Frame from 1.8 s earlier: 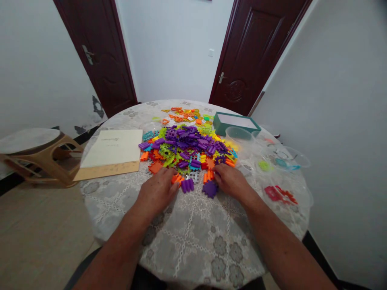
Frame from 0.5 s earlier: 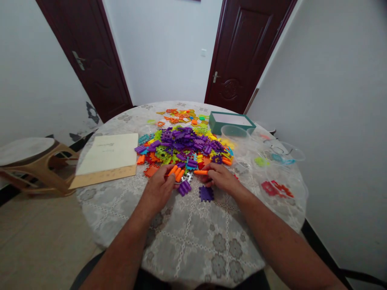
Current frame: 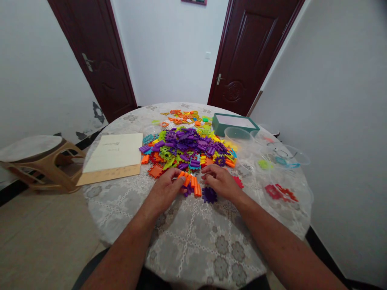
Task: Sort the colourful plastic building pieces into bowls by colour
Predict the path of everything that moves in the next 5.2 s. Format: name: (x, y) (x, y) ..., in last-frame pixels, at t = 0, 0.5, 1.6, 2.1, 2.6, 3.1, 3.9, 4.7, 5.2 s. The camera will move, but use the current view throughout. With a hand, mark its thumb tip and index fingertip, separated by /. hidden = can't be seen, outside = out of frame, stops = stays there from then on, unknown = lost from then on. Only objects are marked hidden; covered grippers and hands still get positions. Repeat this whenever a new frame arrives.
bunch of orange ridged pieces: (190, 182) (178, 175) (196, 180) (177, 173) (191, 182) (192, 180) (193, 183) (200, 181) (223, 161)
left hand: (187, 177)/(186, 178) (181, 170)/(178, 165) (192, 179)/(189, 189) (179, 167)/(182, 175) (192, 177)/(189, 185) (193, 178)/(192, 181) (196, 189)/(201, 173) (197, 181)/(196, 175) (195, 181)/(193, 170)
right hand: (207, 177)/(201, 174) (197, 186)/(194, 182) (193, 184)/(189, 179) (209, 166)/(204, 163) (195, 177)/(189, 179) (196, 178)/(189, 175) (193, 179)/(189, 173) (196, 179)/(192, 176) (219, 159)/(216, 159)

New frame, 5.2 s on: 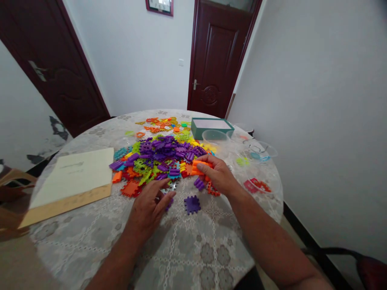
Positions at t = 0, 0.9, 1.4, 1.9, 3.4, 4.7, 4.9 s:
bunch of orange ridged pieces: (200, 168) (175, 179) (177, 174) (177, 177) (202, 166) (232, 146) (232, 146)
left hand: (173, 193)/(171, 181) (167, 188)/(167, 187) (166, 187)/(165, 187) (167, 188)/(166, 192) (166, 188)/(163, 197) (167, 188)/(165, 193) (167, 186)/(166, 188)
right hand: (195, 167)/(193, 166) (179, 181)/(176, 176) (183, 178)/(180, 174) (183, 181)/(178, 177) (204, 159)/(200, 159) (237, 130)/(232, 131) (235, 131)/(228, 133)

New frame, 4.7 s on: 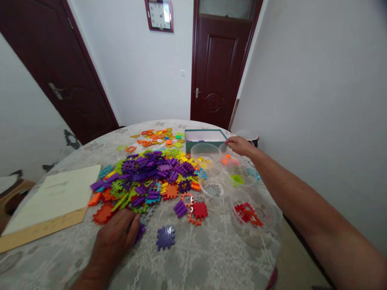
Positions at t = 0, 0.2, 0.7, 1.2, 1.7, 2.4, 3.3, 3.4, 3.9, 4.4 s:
purple ridged piece: hidden hidden hidden hidden hidden hidden hidden hidden (167, 199) (174, 188)
left hand: (140, 216)/(138, 221) (140, 214)/(141, 215) (138, 216)/(143, 210) (142, 218)/(148, 207) (158, 207)/(160, 198) (161, 211)/(162, 209) (159, 209)/(161, 198) (158, 207)/(159, 193) (155, 203)/(154, 193) (156, 189)/(154, 182)
right hand: (230, 144)/(226, 144) (221, 150)/(215, 150) (174, 199)/(173, 189) (170, 206)/(169, 200) (171, 206)/(167, 196) (168, 210)/(162, 195) (167, 208)/(167, 202) (168, 207)/(168, 202) (169, 205)/(171, 200) (176, 194)/(174, 193)

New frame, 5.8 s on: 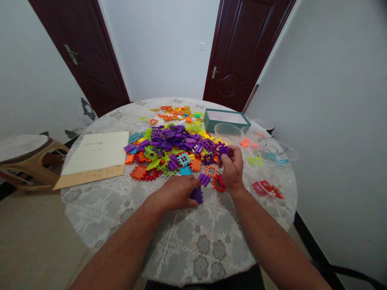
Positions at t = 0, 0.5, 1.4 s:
dark purple square piece: (197, 195) (191, 165) (221, 113)
purple ridged piece: (224, 151) (203, 161) (220, 108)
left hand: (194, 206)/(202, 190) (194, 171)/(197, 165) (200, 189)/(203, 182)
right hand: (222, 156)/(224, 150) (206, 165)/(204, 161) (219, 110)/(223, 106)

